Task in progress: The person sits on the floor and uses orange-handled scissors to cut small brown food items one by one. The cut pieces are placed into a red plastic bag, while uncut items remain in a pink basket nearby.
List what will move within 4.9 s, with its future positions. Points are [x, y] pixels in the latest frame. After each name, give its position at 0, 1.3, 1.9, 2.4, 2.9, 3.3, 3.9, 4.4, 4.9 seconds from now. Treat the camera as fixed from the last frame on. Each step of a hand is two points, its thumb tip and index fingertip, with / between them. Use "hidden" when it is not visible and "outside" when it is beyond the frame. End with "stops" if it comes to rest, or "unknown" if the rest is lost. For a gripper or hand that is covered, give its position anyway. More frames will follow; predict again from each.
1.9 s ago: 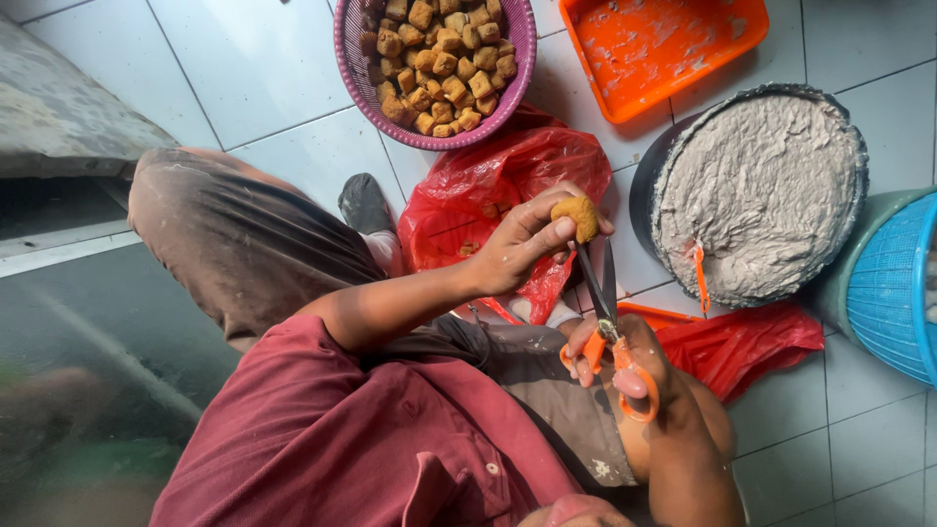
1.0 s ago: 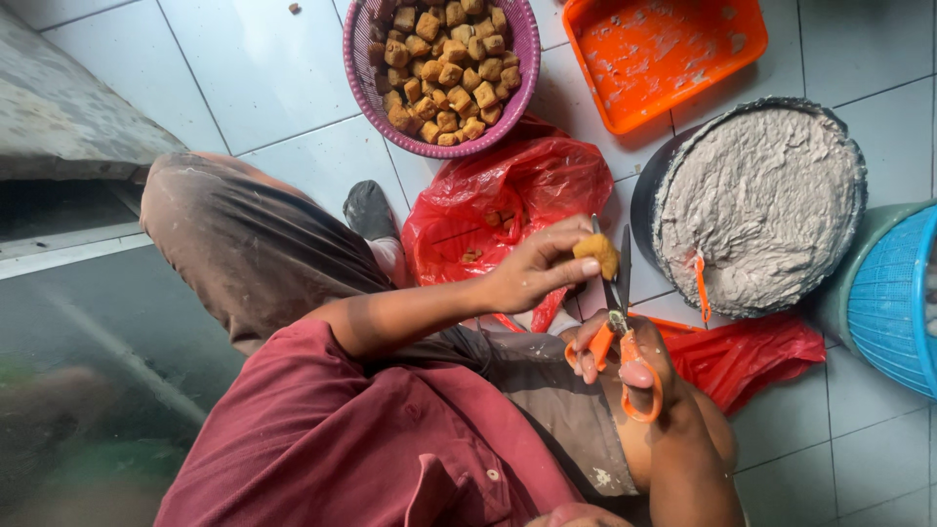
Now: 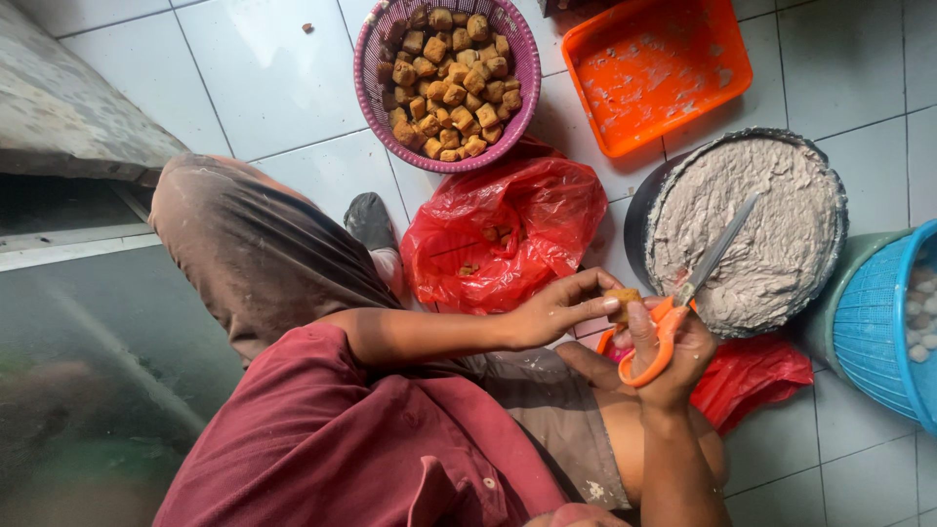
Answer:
orange-handled scissors: [682, 296] [674, 324] [674, 317] [660, 302] [655, 288] [641, 288] [659, 274] [639, 304] [636, 288]
fried tofu cube: hidden hidden hidden hidden hidden hidden [594, 193] [619, 153] [607, 222]
fried tofu cube: hidden hidden hidden hidden hidden hidden [558, 198] [561, 211] [565, 226]
left hand: [610, 297]/[624, 284] [503, 219]/[506, 226] [500, 248]/[513, 228] [490, 256]/[491, 255] [515, 252]/[503, 251] [515, 261]/[501, 257] [582, 206]/[589, 200] [608, 160]/[629, 161] [600, 222]/[601, 224]
right hand: [631, 308]/[634, 308] [677, 384]/[631, 360] [674, 367]/[630, 349] [662, 343]/[621, 336] [651, 337]/[616, 325] [638, 334]/[606, 323] [646, 317]/[620, 306] [663, 363]/[598, 326] [644, 337]/[612, 323]

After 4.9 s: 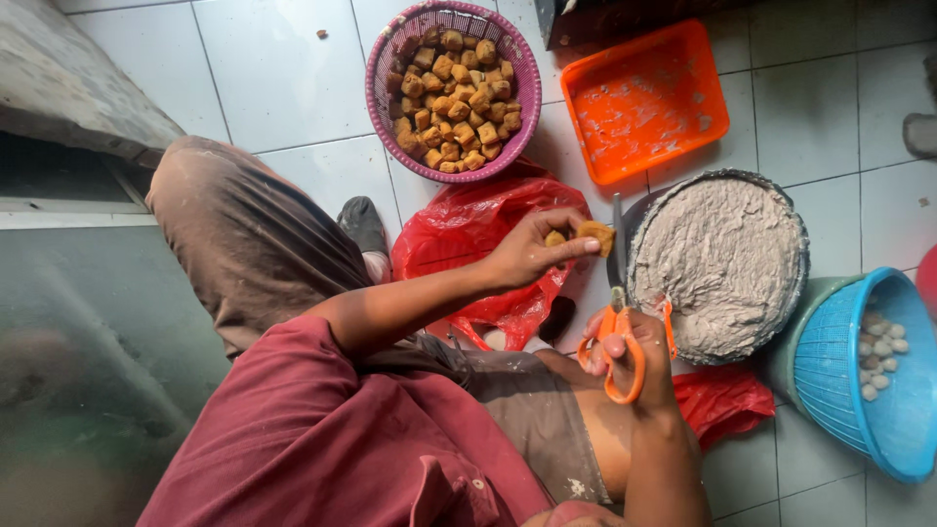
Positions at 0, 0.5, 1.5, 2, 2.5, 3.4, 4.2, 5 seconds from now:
orange-handled scissors: [618, 300] [607, 304] [611, 308] [619, 308] [613, 297] [604, 329] [572, 310] [589, 327]
fried tofu cube: [555, 239] [570, 154] hidden hidden hidden hidden hidden hidden
fried tofu cube: hidden hidden hidden hidden hidden [587, 202] [521, 186] hidden
left hand: [588, 236]/[588, 240] [556, 153]/[577, 125] [511, 176]/[499, 150] [482, 308]/[476, 274] [487, 303]/[472, 307] [575, 202]/[586, 210] [519, 192]/[531, 194] [580, 225]/[590, 170]
right hand: [623, 345]/[593, 334] [635, 355]/[575, 334] [604, 348]/[589, 343] [609, 347]/[593, 340] [608, 336]/[590, 334] [638, 377]/[556, 351] [562, 340]/[558, 345] [608, 369]/[553, 352]

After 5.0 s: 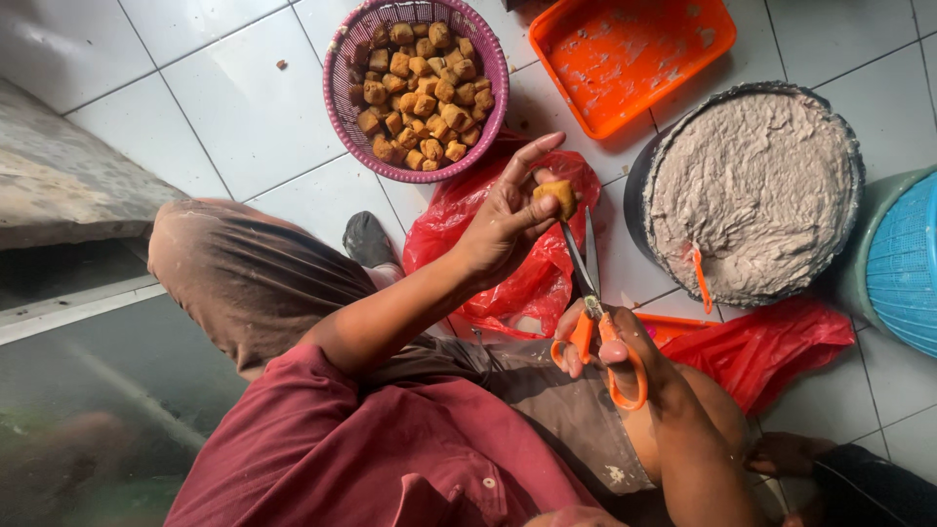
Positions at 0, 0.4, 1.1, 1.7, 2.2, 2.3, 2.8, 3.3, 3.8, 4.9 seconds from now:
orange-handled scissors: [593, 306] [597, 305] [629, 308] [627, 295] [606, 316] [610, 317] [655, 287] [721, 314] [748, 314] [756, 223]
fried tofu cube: [555, 199] [502, 192] hidden hidden hidden hidden hidden hidden hidden hidden
fried tofu cube: hidden hidden hidden [534, 205] [577, 193] [586, 230] hidden hidden hidden hidden
left hand: [553, 203]/[558, 138] [508, 191]/[501, 145] [494, 282]/[503, 261] [540, 205]/[554, 207] [565, 203]/[588, 178] [573, 234]/[590, 218] [496, 180]/[455, 137] [509, 226]/[506, 199] [531, 246]/[529, 234] [565, 203]/[575, 197]
right hand: [616, 350]/[565, 336] [592, 342]/[589, 341] [623, 349]/[607, 341] [629, 348]/[602, 332] [644, 366]/[575, 346] [639, 369]/[576, 344] [648, 334]/[625, 323] [711, 371]/[670, 343] [745, 372]/[691, 337] [681, 267]/[700, 239]

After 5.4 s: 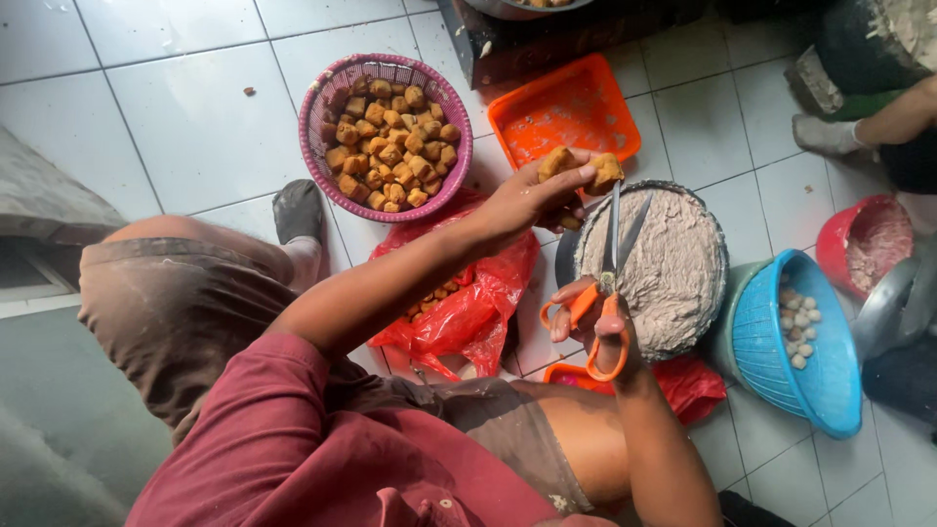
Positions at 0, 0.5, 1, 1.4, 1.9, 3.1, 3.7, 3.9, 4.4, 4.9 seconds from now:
orange-handled scissors: [608, 283] [596, 276] [609, 254] [625, 265] [624, 266] [608, 272] [577, 306] [579, 306] [573, 293] [574, 285]
fried tofu cube: [603, 171] [590, 211] [562, 264] [579, 286] [578, 208] hidden hidden hidden hidden hidden
fried tofu cube: [555, 164] [553, 205] [542, 225] [555, 238] [541, 206] [478, 191] [532, 205] [541, 192] [548, 222] [500, 177]
left hand: [587, 168]/[603, 161] [577, 213]/[582, 212] [560, 224]/[572, 211] [579, 241]/[597, 235] [569, 212]/[576, 216] [497, 195]/[506, 190] [519, 187]/[539, 208] [533, 191]/[544, 197] [545, 227]/[550, 224] [486, 174]/[495, 162]
right hand: [622, 327]/[560, 299] [599, 313]/[566, 300] [576, 281]/[583, 280] [594, 289]/[595, 285] [619, 303]/[589, 288] [597, 306]/[581, 304] [612, 339]/[551, 336] [621, 343]/[552, 335] [573, 322]/[558, 322] [586, 321]/[558, 317]

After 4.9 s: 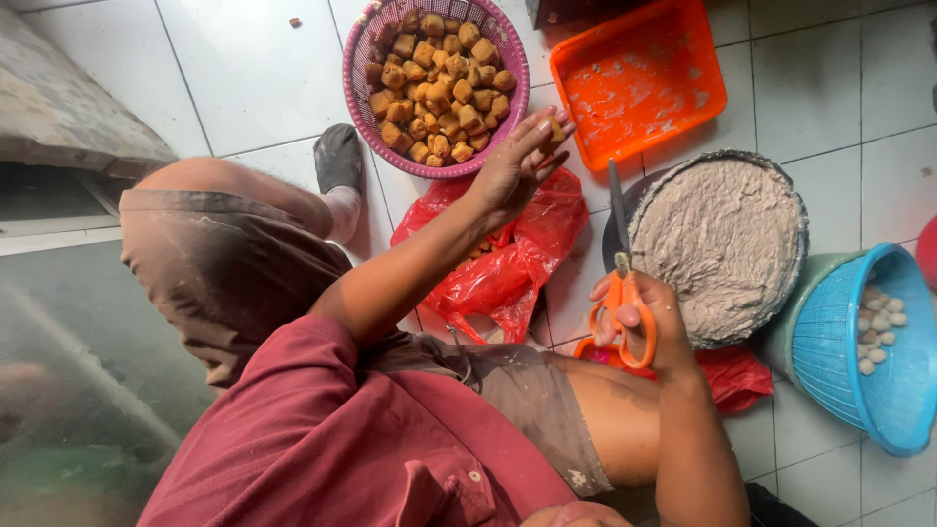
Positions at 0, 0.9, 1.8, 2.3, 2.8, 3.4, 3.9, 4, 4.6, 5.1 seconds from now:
orange-handled scissors: [622, 265] [646, 260] [620, 264] [618, 262] [621, 265] [631, 300] [621, 303] [622, 304] [643, 257] [688, 249]
fried tofu cube: hidden hidden hidden hidden [540, 218] [610, 174] [595, 192] [604, 218] [568, 201] [644, 264]
left hand: [537, 128]/[550, 113] [511, 112]/[482, 85] [471, 279]/[465, 256] [450, 282]/[438, 270] [549, 225]/[538, 227] [610, 173]/[610, 176] [597, 208]/[595, 196] [606, 238]/[604, 225] [570, 162]/[577, 167] [632, 235]/[639, 233]
right hand: [630, 308]/[599, 297] [635, 302]/[617, 290] [606, 301]/[602, 296] [604, 298]/[596, 293] [607, 303]/[600, 297] [661, 348]/[588, 319] [641, 359]/[578, 323] [643, 362]/[580, 322] [607, 288]/[614, 288] [641, 269]/[644, 266]

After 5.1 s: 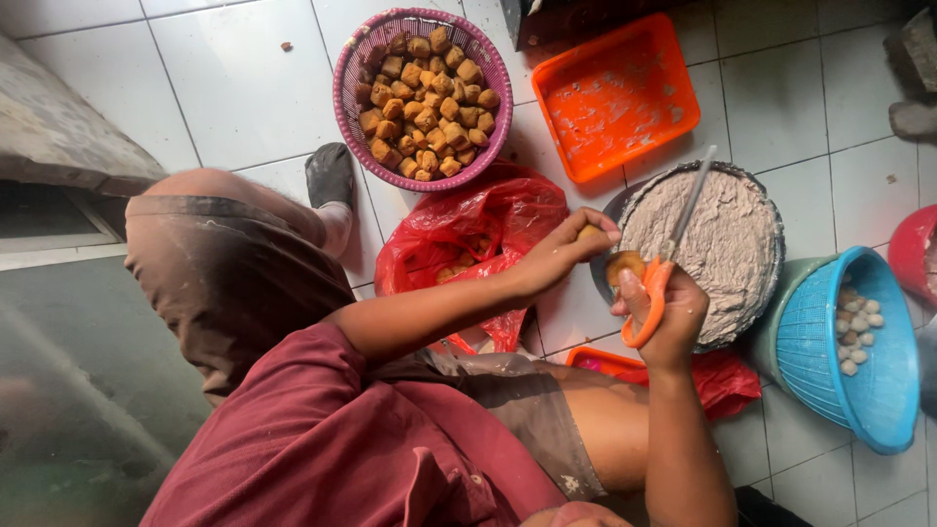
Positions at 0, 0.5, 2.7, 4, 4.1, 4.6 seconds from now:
orange-handled scissors: [666, 253] [626, 293] [671, 309] [701, 291] [688, 286] [615, 288]
fried tofu cube: [590, 234] [595, 171] hidden hidden hidden hidden
fried tofu cube: hidden hidden hidden [574, 225] [605, 193] [602, 151]
left hand: [613, 242]/[619, 240] [583, 172]/[595, 186] unknown
right hand: [622, 274]/[625, 271] [659, 346]/[588, 311] [634, 342]/[626, 305] [645, 331]/[646, 305] [666, 337]/[636, 306] [657, 344]/[584, 322]

